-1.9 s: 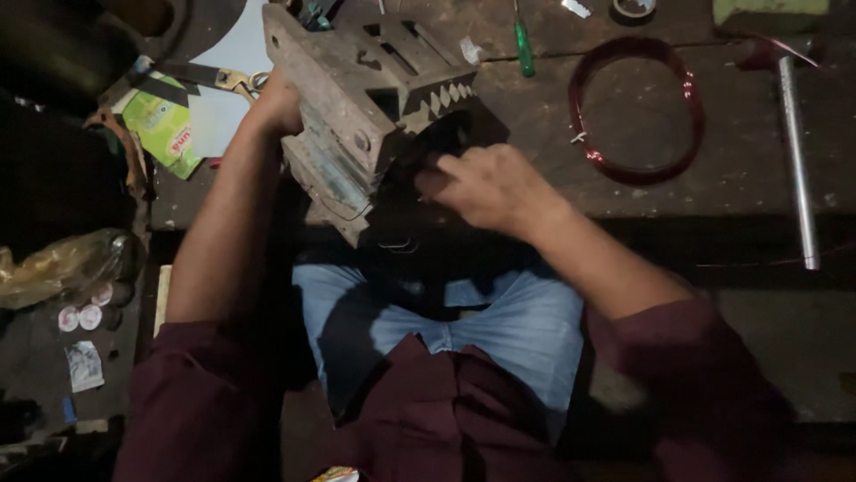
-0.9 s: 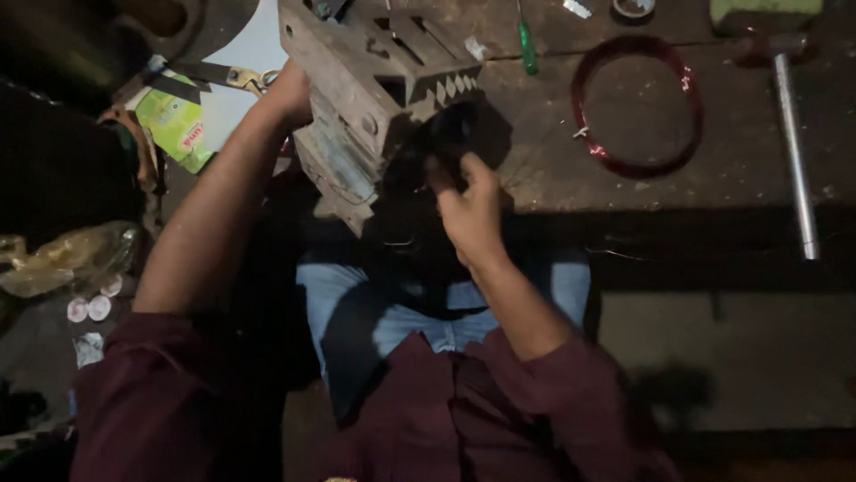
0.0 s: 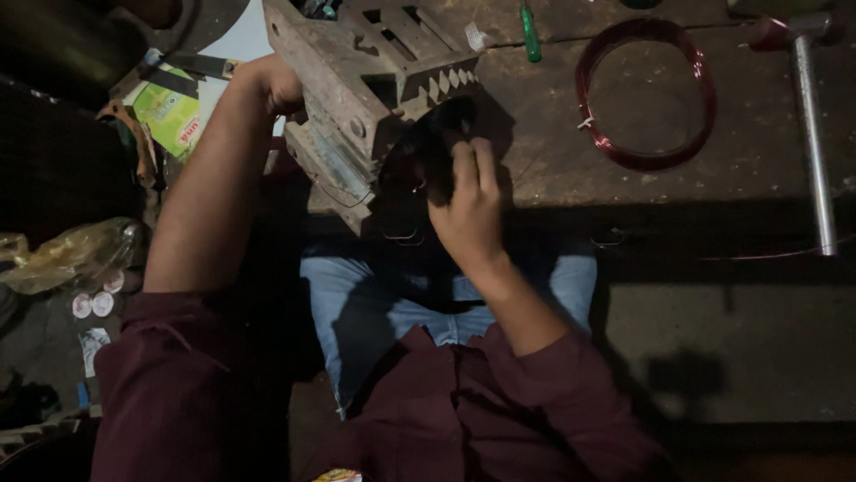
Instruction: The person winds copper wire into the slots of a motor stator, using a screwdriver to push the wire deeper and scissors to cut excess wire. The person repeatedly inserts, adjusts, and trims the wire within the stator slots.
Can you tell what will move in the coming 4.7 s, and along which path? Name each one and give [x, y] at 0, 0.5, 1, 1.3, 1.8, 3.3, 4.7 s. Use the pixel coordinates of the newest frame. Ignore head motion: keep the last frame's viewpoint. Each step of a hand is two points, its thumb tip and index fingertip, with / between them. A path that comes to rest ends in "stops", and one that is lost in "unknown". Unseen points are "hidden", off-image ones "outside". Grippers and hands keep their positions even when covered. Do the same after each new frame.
left hand: [337, 91]/[350, 87] [337, 90]/[352, 76] [328, 91]/[335, 88] [331, 80]/[342, 72] [323, 101]/[337, 93] [325, 87]/[341, 76] [328, 100]/[334, 96]
right hand: [435, 167]/[453, 146] [444, 158]/[451, 166] [422, 172]/[422, 148] [415, 177]/[416, 140] [427, 175]/[433, 154] [420, 187]/[435, 165] [429, 176]/[448, 151]

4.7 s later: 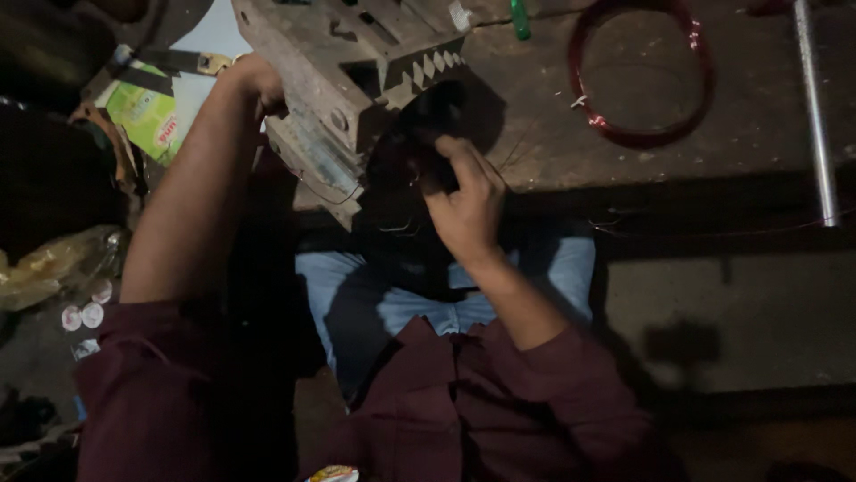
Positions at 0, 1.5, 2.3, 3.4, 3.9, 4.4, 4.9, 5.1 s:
grey metal motor stator housing: [348, 94] [343, 99] [352, 90] [353, 92] [352, 96] [352, 96] [364, 89] [365, 91]
left hand: [312, 89]/[319, 85] [306, 88]/[311, 83] [307, 91]/[324, 77] [324, 87]/[334, 76] [312, 92]/[325, 80] [313, 90]/[324, 79] [315, 80]/[328, 69] [317, 84]/[329, 68]
right hand: [421, 164]/[440, 137] [407, 176]/[419, 155] [419, 162]/[435, 135] [412, 171]/[402, 123] [403, 176]/[417, 147] [413, 170]/[414, 139] [421, 174]/[420, 150] [417, 185]/[424, 161]

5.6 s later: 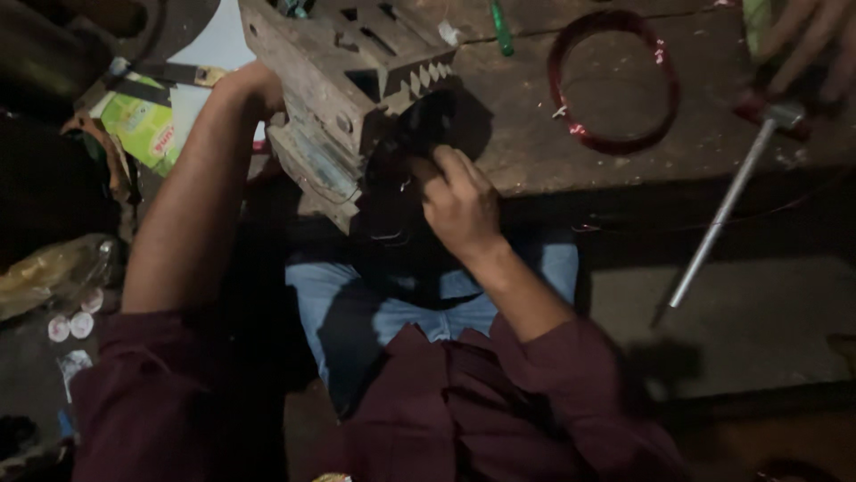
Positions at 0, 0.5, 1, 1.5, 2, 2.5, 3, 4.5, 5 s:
long green-handled screwdriver: [500, 24] [497, 15] [640, 206] [508, 165] [488, 194] [474, 154] [468, 174] [519, 219] [475, 170]
right hand: [431, 179]/[417, 157] [494, 45]/[512, 12] [810, 320]/[779, 284] [598, 175]/[535, 199] [573, 250]/[550, 264] [547, 191]/[516, 210] [519, 172]/[527, 221] [603, 314]/[591, 313] [539, 217]/[530, 234]

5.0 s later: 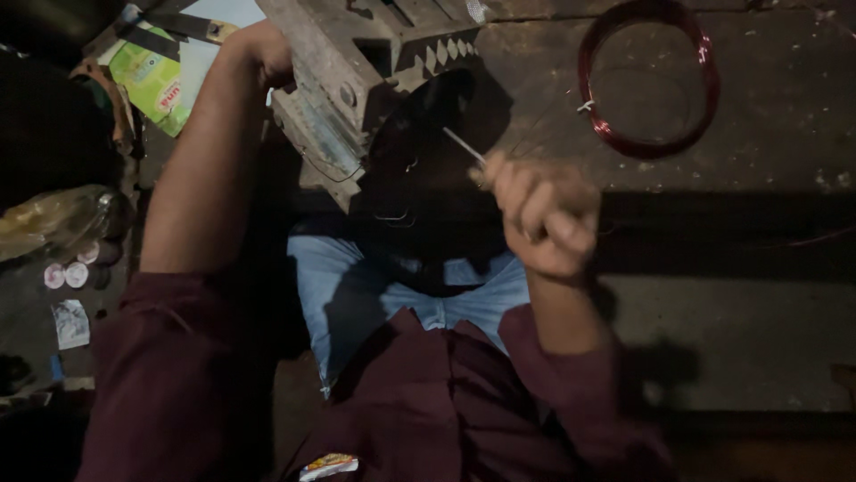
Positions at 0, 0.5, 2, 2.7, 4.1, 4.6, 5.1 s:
long green-handled screwdriver: [481, 159] [496, 169] [496, 187] [500, 128] [479, 143] [496, 199] [455, 146]
left hand: [329, 59]/[343, 50] [323, 61]/[339, 47] [304, 68]/[316, 53] [313, 74]/[324, 62] [303, 73]/[313, 62] [311, 64]/[320, 52] [320, 56]/[335, 43]
right hand: [548, 217]/[536, 234] [557, 189]/[539, 219] [547, 189]/[559, 238] [583, 124]/[565, 165] [516, 115]/[530, 173] [555, 263]/[564, 283] [509, 189]/[509, 213]

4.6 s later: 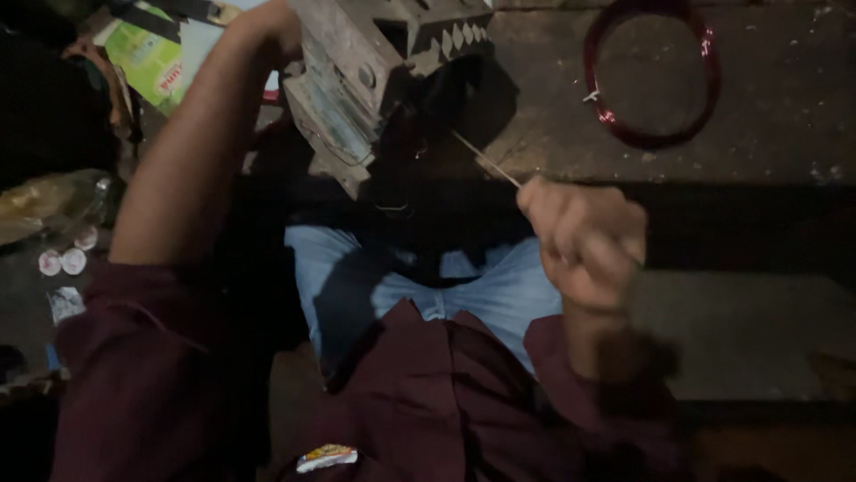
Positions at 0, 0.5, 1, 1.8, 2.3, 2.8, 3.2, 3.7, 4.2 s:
grey metal motor stator housing: [380, 70] [377, 76] [382, 73] [399, 63] [402, 74] [397, 69] [370, 51] [346, 46] [346, 46]
long green-handled screwdriver: [514, 182] [468, 131] [527, 140] [558, 93] outside stops
brass-handled scissors: [221, 13] [221, 13] [221, 13] [221, 13] [221, 13] [221, 13] [229, 9] [238, 5] outside
white insulation paper sheet: [198, 44] [198, 44] [198, 44] [198, 44] [198, 44] [198, 44] [198, 44] [214, 58] [141, 39]
left hand: [312, 50]/[321, 38] [321, 42]/[336, 29] [314, 62]/[328, 41] [332, 34]/[338, 11] [345, 46]/[346, 20] [362, 22]/[369, 3] outside [213, 31]/[195, 23] [152, 50]/[137, 30]
right hand: [569, 246]/[574, 268] [520, 175]/[518, 200] [497, 110]/[503, 163] [532, 137]/[537, 137] [448, 170]/[444, 130] [465, 152]/[455, 131] [457, 160]/[446, 131] [277, 31]/[272, 11] [229, 62]/[255, 51]

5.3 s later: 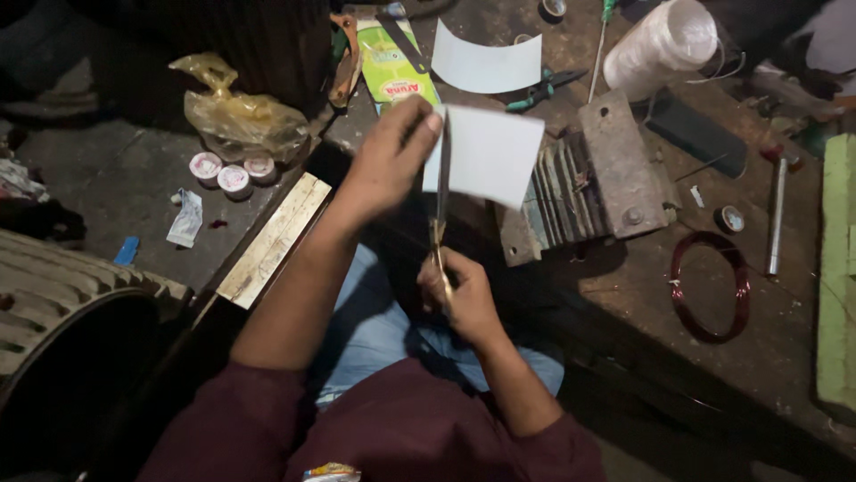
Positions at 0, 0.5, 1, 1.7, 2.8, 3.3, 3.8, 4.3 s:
grey metal motor stator housing: [588, 185] [588, 185] [588, 185] [588, 185] [566, 188] [556, 189] [529, 188] [529, 193]
brass-handled scissors: [439, 221] [443, 101] [449, 46] stops
white insulation paper sheet: [484, 155] [417, 71] [440, 21] stops
small white paper strip: hidden hidden [512, 313] [550, 337] [566, 269] [554, 263] [561, 261] hidden
red-handled pliers: [442, 156] [442, 156] [442, 156] [442, 156] hidden [348, 63] [412, 90] [412, 90]
left hand: [437, 119]/[428, 128] [390, 61]/[376, 40] [491, 314]/[501, 295] [518, 337]/[554, 328] [488, 154]/[492, 136] [425, 98]/[460, 76] [525, 154]/[548, 115] [523, 171]/[559, 123]
right hand: [425, 268]/[427, 278] [437, 138]/[423, 142] [508, 304]/[509, 293] [551, 345]/[561, 339] [565, 277]/[564, 260] [549, 268]/[553, 260] [547, 267]/[562, 257] [540, 278]/[550, 271]

